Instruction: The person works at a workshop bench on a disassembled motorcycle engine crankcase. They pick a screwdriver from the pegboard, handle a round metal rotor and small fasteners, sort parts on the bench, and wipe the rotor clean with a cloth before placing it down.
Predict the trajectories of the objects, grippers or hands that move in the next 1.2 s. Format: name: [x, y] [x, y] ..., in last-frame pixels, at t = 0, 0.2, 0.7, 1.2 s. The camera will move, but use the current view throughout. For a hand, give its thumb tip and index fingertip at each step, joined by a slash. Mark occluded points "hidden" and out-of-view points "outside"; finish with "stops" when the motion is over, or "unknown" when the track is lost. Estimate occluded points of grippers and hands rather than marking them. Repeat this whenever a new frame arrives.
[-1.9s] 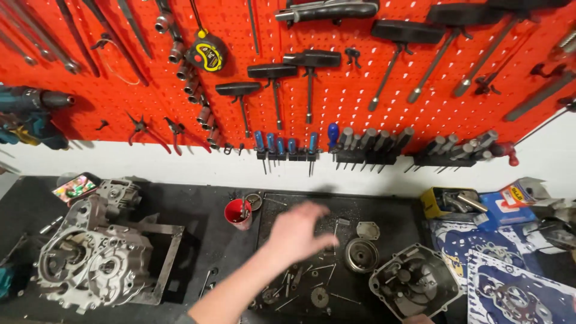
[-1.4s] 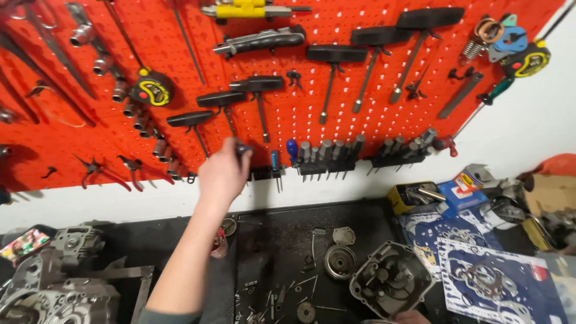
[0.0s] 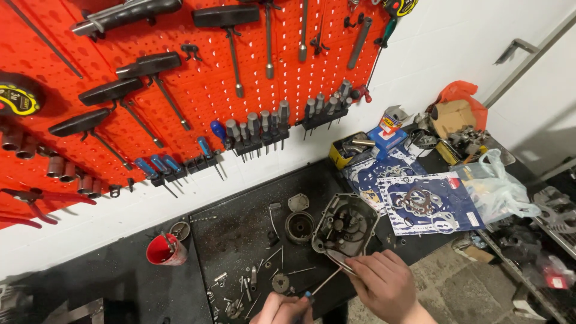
blue-handled screwdriver: [314, 291] [306, 288] [313, 278] [303, 270]
round silver metal plate with center hole: [346, 266] [346, 259] [335, 279] [339, 310]
left hand: [305, 299]/[300, 302] [301, 302]/[298, 296] [311, 292]/[304, 286] [294, 283]/[307, 280]
right hand: [350, 271]/[349, 258] [353, 272]/[348, 259] [336, 280]/[340, 271] [343, 307]/[343, 286]

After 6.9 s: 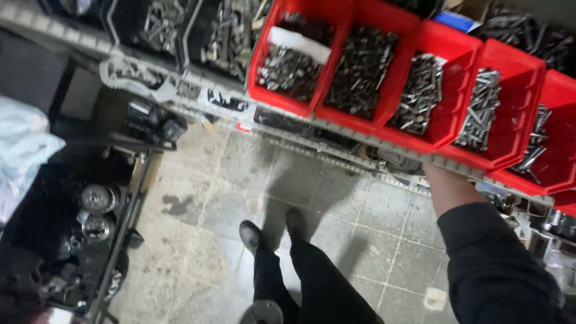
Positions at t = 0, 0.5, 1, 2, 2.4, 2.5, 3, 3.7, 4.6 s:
round silver metal plate with center hole: hidden outside [314, 319] outside outside outside outside outside outside
right hand: [388, 149]/[395, 136] [401, 151]/[401, 148] [349, 258]/[341, 257] outside outside outside outside outside outside

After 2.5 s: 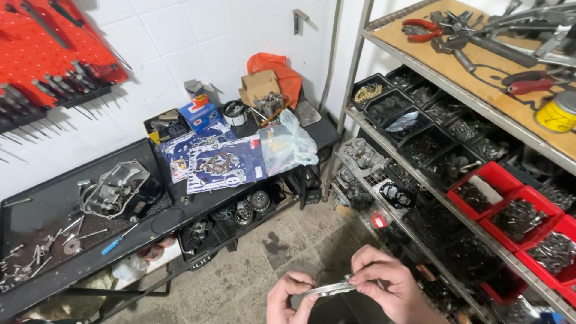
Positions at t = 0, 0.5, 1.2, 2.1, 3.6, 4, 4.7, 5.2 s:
round silver metal plate with center hole: [329, 289] [277, 301] [212, 257] [118, 275] outside outside outside outside
left hand: [317, 292]/[305, 290] [268, 309]/[251, 310] [198, 271]/[186, 264] [85, 308]/[74, 310] outside outside outside outside
right hand: [355, 290]/[354, 284] [298, 286]/[297, 286] [222, 239]/[218, 236] [152, 250]/[141, 241] outside outside outside outside

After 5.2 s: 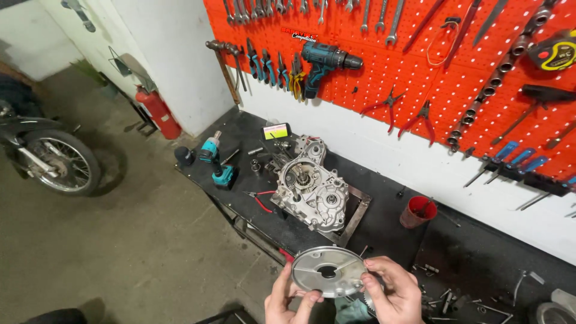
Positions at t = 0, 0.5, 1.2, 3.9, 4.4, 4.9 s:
round silver metal plate with center hole: [328, 271] [323, 258] [316, 248] [402, 251] stops
left hand: [315, 293]/[287, 261] [312, 291]/[293, 268] [303, 271]/[301, 254] unknown
right hand: [367, 277]/[368, 264] [361, 258]/[363, 245] [342, 238]/[342, 227] [409, 247]/[409, 239] unknown

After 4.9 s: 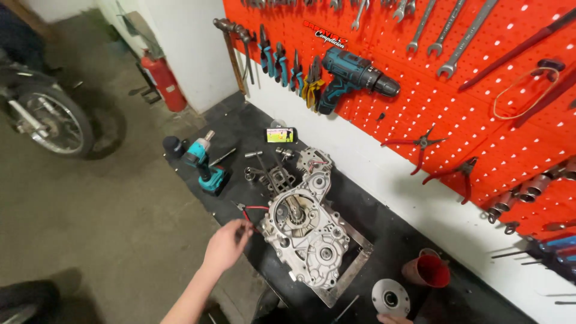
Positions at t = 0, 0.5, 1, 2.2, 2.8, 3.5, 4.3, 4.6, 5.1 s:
left hand: [250, 232]/[248, 228] [262, 181]/[271, 172] [276, 179]/[277, 179] [272, 156]/[280, 156] [276, 186]/[279, 185] [280, 169]/[286, 167] [267, 172]/[272, 171] [264, 164]/[267, 164] [264, 160]/[267, 158]
right hand: outside/[392, 317] [306, 223]/[309, 208] [299, 225]/[305, 214] [299, 225]/[305, 214] [301, 225]/[306, 210] [301, 226]/[309, 215] [299, 225]/[307, 212] stops

